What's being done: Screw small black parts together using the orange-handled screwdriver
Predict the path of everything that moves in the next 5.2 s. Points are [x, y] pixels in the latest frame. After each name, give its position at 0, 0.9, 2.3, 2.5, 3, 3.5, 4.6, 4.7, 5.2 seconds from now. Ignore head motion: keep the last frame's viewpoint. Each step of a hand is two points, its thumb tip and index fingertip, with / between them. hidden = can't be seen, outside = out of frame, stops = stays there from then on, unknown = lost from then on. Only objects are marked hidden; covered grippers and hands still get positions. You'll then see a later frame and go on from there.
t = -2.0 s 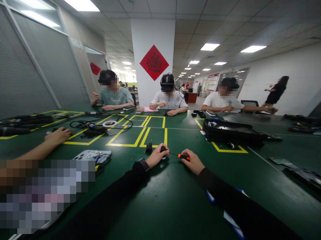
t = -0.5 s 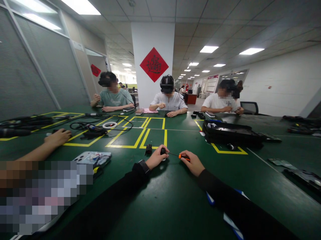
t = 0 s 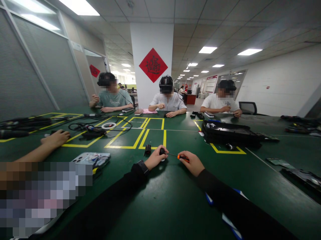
small black part with white band: [162, 153] [161, 153] [161, 152] [164, 156] [165, 152] [172, 161] [248, 154] stops
left hand: [167, 156]/[167, 151] [166, 155]/[166, 150] [168, 154]/[167, 154] [171, 160]/[169, 159] [165, 139]/[171, 139] [170, 142]/[179, 145] [168, 159]/[167, 159] [168, 159]/[167, 159] [167, 156]/[167, 157]
right hand: [181, 160]/[179, 156] [181, 158]/[179, 154] [183, 158]/[183, 156] [182, 158]/[184, 159] [177, 161]/[175, 150] [178, 164]/[174, 153] [252, 150]/[262, 146] [252, 146]/[258, 140] [250, 157]/[247, 149]

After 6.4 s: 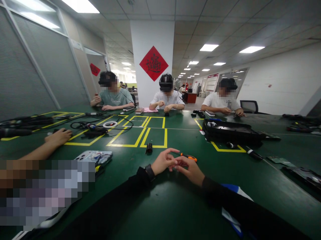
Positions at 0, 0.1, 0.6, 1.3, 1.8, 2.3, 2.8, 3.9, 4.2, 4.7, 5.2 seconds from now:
orange-handled screwdriver: [184, 155] [184, 155] [184, 155] [184, 155] [184, 155] [184, 155] [184, 155] [184, 155] [176, 158] [179, 155] [179, 156]
small black pronged part: [149, 149] [149, 149] [149, 149] [149, 149] [149, 149] [149, 149] [149, 149] [151, 145] [161, 149] stops
left hand: [179, 162]/[179, 153] [180, 163]/[180, 154] [181, 171]/[181, 169] [181, 170]/[182, 169] [181, 170]/[182, 170] [181, 171]/[181, 169] [181, 171]/[181, 170] [156, 146]/[153, 147] [165, 149]/[162, 147] [169, 150]/[168, 144] [169, 151]/[167, 145]
right hand: [176, 167]/[173, 162] [177, 168]/[174, 166] [231, 144]/[228, 142] [260, 155]/[259, 154] [251, 156]/[254, 154] [256, 156]/[255, 152] [256, 157]/[256, 153] [192, 149]/[191, 148] [178, 160]/[177, 158] [180, 155]/[178, 157] [181, 156]/[179, 157]

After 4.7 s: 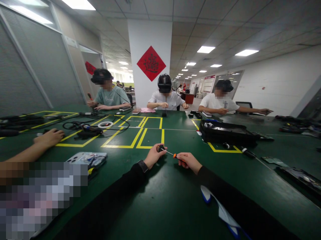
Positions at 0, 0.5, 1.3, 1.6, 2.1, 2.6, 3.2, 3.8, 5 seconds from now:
left hand: [166, 151]/[165, 144] [166, 151]/[164, 145] [166, 149]/[166, 148] [165, 149]/[165, 147] [166, 150]/[165, 150] stops

